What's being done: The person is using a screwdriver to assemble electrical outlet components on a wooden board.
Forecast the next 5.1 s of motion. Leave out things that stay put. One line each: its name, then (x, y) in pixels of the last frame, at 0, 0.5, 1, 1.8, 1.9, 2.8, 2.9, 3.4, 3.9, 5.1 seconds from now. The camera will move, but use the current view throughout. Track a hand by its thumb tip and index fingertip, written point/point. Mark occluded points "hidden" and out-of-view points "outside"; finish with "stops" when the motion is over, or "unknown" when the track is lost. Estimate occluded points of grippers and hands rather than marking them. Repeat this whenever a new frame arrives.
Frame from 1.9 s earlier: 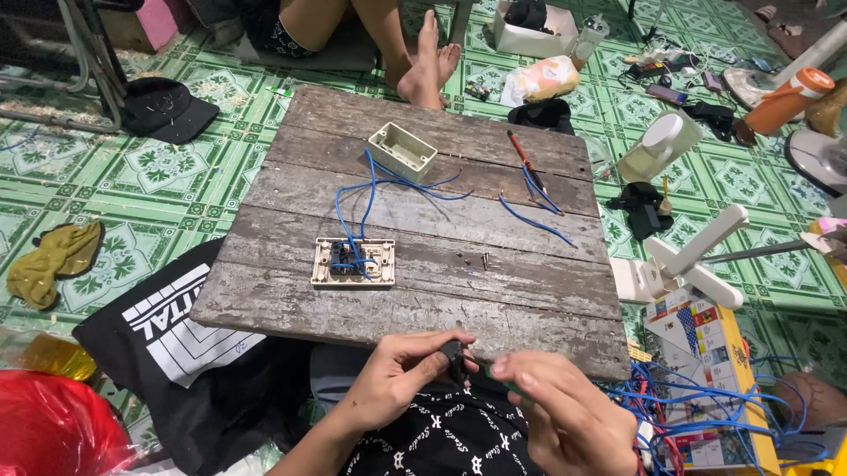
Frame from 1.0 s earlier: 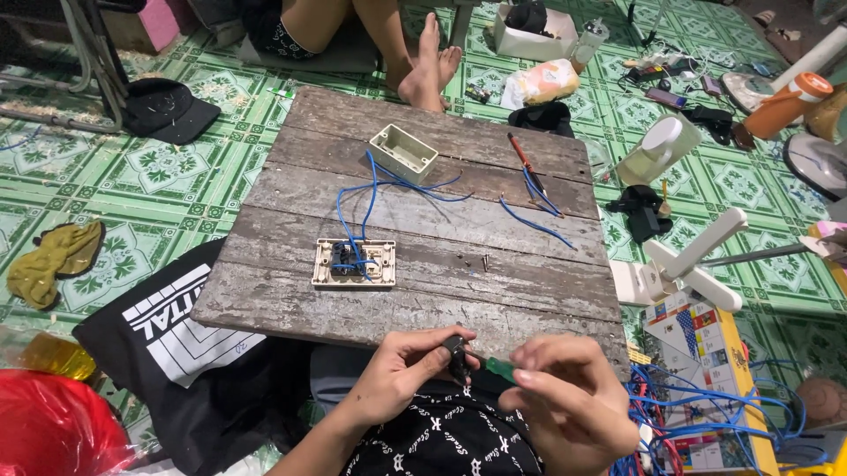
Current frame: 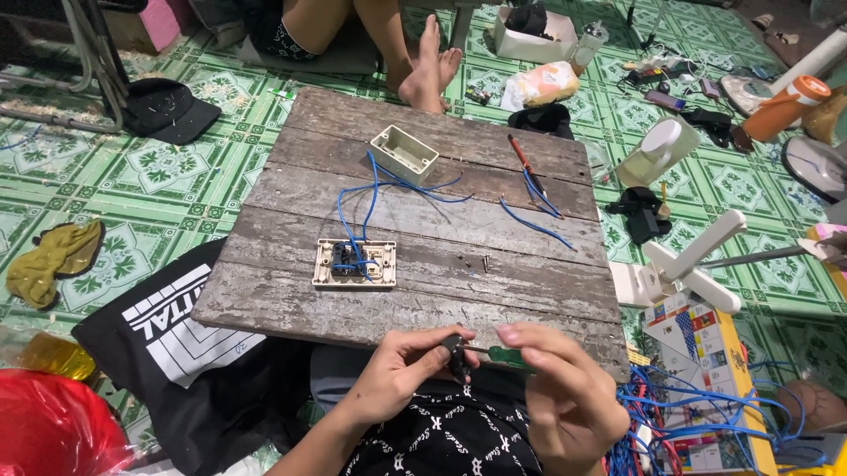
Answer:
green-handled screwdriver: (504, 354) (503, 349) (507, 344) (508, 327) (516, 329) (517, 317) (517, 316) (517, 311) (550, 297) (527, 274)
small black outlet module: (454, 356) (451, 354) (451, 349) (452, 346) (450, 345) (449, 334) (451, 333) (456, 306) (471, 266) (462, 304)
left hand: (449, 353)/(474, 335) (447, 350)/(472, 333) (447, 346)/(470, 328) (446, 343)/(466, 326) (446, 343)/(468, 323) (442, 348)/(464, 320) (445, 346)/(464, 318) (451, 313)/(466, 284) (462, 274)/(471, 253) (467, 322)/(456, 301)
right hand: (525, 385)/(522, 354) (524, 376)/(531, 331) (527, 361)/(546, 337) (529, 338)/(554, 317) (533, 341)/(561, 323) (462, 345)/(464, 332) (463, 342)/(466, 332) (502, 318)/(500, 306) (532, 301)/(534, 294) (522, 285)/(514, 262)

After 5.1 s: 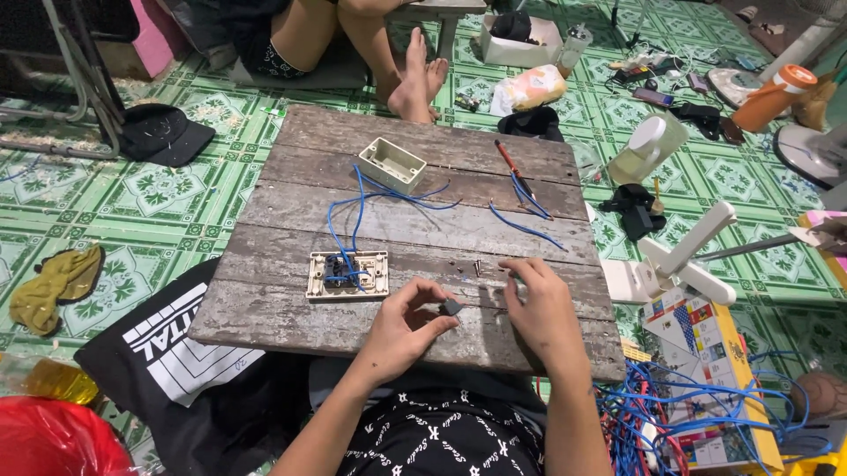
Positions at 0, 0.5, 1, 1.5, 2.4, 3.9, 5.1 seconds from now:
green-handled screwdriver: (513, 275) (511, 311) hidden hidden hidden (527, 308) (547, 309)
small black outlet module: (450, 307) (443, 313) (445, 314) (443, 331) (445, 317) (460, 319) (464, 320)
left hand: (455, 324)/(443, 304) (454, 321)/(454, 302) (450, 323)/(456, 302) (449, 321)/(458, 307) (453, 329)/(455, 306) (443, 333)/(455, 327) (459, 335)/(448, 314)
right hand: (509, 286)/(501, 263) (508, 322)/(511, 303) (470, 317)/(471, 310) (456, 328)/(446, 315) (481, 326)/(481, 316) (532, 312)/(542, 301) (534, 315)/(536, 298)

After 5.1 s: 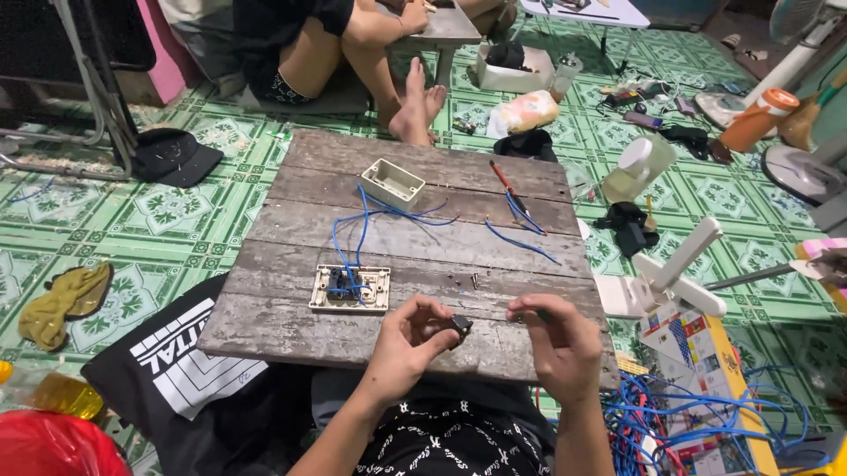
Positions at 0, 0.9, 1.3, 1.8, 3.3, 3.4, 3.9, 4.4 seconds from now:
green-handled screwdriver: (536, 313) (502, 335) (487, 345) hidden (542, 378) (537, 380) (530, 391) (529, 397)
small black outlet module: (459, 325) (462, 351) (461, 350) (457, 342) (450, 339) (453, 342) (458, 358) (456, 365)
small brass terminal piece: hidden hidden (466, 334) hidden (493, 289) stops
left hand: (455, 339)/(444, 320) (457, 348)/(465, 327) (458, 347)/(460, 329) (455, 339)/(462, 321) (451, 355)/(449, 315) (451, 359)/(451, 321) (453, 372)/(453, 336) (463, 385)/(458, 353)
right hand: (525, 320)/(525, 302) (471, 350)/(477, 343) (477, 347)/(478, 333) (469, 345)/(463, 325) (555, 387)/(561, 375) (548, 387)/(557, 376) (530, 400)/(544, 390) (520, 414)/(544, 398)

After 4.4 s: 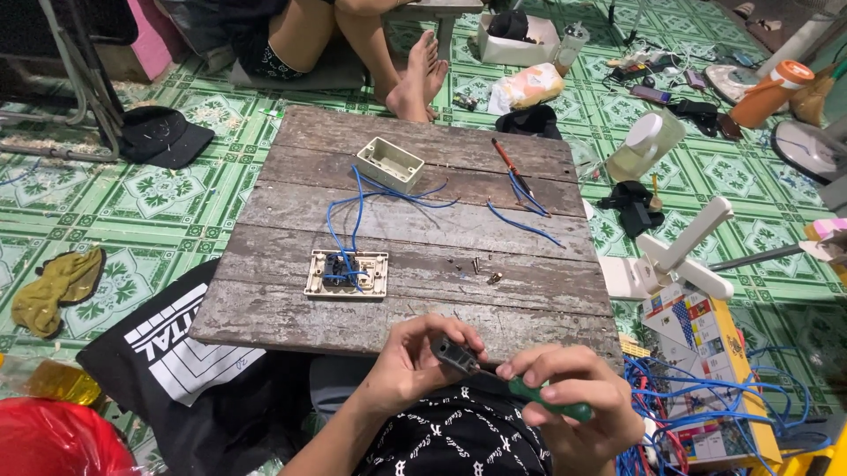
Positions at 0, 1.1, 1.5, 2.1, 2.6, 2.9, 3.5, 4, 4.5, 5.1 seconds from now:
green-handled screwdriver: (532, 393) (535, 416) (533, 389) (549, 390) (516, 374) (502, 360) (495, 357) (493, 361) (504, 373) (591, 422)
small black outlet module: (455, 356) (460, 361) (461, 355) (455, 364) (454, 350) (447, 343) (444, 347) (443, 350) (448, 361) (454, 382)
left hand: (462, 377)/(457, 344) (472, 380)/(471, 358) (468, 370)/(476, 337) (468, 387)/(463, 360) (466, 371)/(451, 335) (458, 363)/(444, 336) (454, 368)/(458, 345) (450, 368)/(454, 353) (458, 378)/(454, 362) (463, 413)/(471, 374)
right hand: (523, 410)/(548, 393) (520, 424)/(535, 414) (520, 403)/(549, 386) (543, 403)/(575, 382) (500, 382)/(478, 348) (475, 369)/(474, 341) (471, 365)/(467, 346) (468, 367)/(465, 352) (475, 372)/(476, 364) (575, 420)/(589, 420)

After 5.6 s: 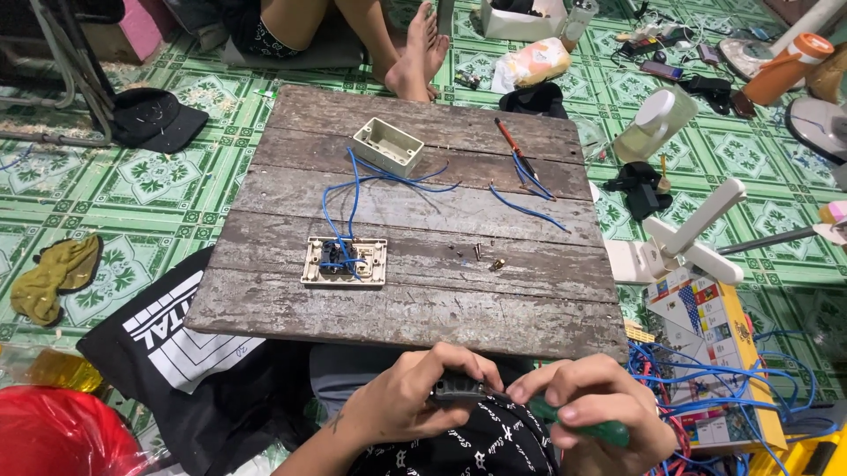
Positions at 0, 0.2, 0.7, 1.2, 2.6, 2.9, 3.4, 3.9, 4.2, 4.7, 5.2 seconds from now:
green-handled screwdriver: (556, 415) (556, 418) (552, 440) (546, 452) (497, 332) (496, 330) (502, 340) (498, 340) (519, 337) (578, 376) (568, 354)
small black outlet module: (457, 393) (462, 391) (468, 403) (468, 407) (453, 332) (455, 338) (459, 345) (457, 338) (446, 329) (447, 328) (454, 336)
left hand: (476, 421)/(471, 376) (470, 424)/(456, 381) (480, 427)/(457, 400) (482, 436)/(454, 406) (440, 335)/(446, 327) (446, 337)/(457, 335) (460, 346)/(463, 344) (454, 334)/(462, 335) (441, 323)/(453, 314) (445, 334)/(454, 312) (465, 356)/(458, 327)
right hand: (561, 429)/(567, 414) (551, 437)/(569, 416) (532, 468)/(573, 435) outside/(551, 436) (472, 348)/(457, 323) (470, 357)/(462, 331) (471, 360)/(465, 340) (465, 349)/(461, 331) (501, 341)/(481, 317) (559, 381)/(558, 371) (569, 361)/(581, 345)

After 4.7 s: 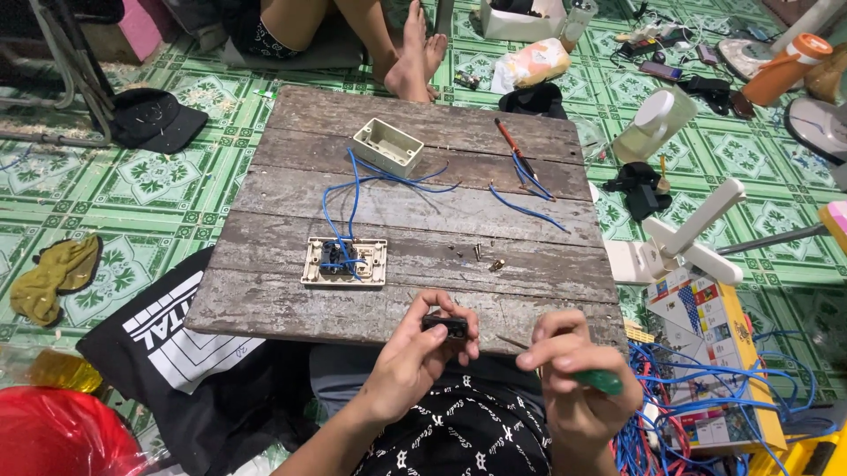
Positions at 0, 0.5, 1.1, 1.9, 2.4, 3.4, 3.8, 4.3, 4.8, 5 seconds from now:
green-handled screwdriver: (577, 373) (566, 351) (572, 371) (555, 384) (558, 402) (546, 419) (560, 438) (561, 443) (565, 439) (561, 424)
small black outlet module: (446, 325) (453, 334) (459, 341) (459, 362) (460, 371) (456, 390) (464, 408) (466, 408) (464, 408) (461, 399)
left hand: (444, 332)/(453, 310) (464, 354)/(457, 325) (472, 360)/(472, 333) (467, 389)/(470, 340) (471, 395)/(473, 354) (472, 405)/(460, 374) (481, 426)/(471, 394) (484, 426)/(480, 393) (483, 432)/(477, 394) (475, 419)/(472, 384)
right hand: (557, 378)/(557, 368) (568, 358)/(579, 342) (575, 382)/(586, 367) (542, 400)/(575, 378) (568, 427)/(576, 415) (552, 452)/(584, 425) (620, 455)/(573, 431) (609, 464)/(567, 436) (605, 454)/(574, 432) (578, 450)/(604, 413)

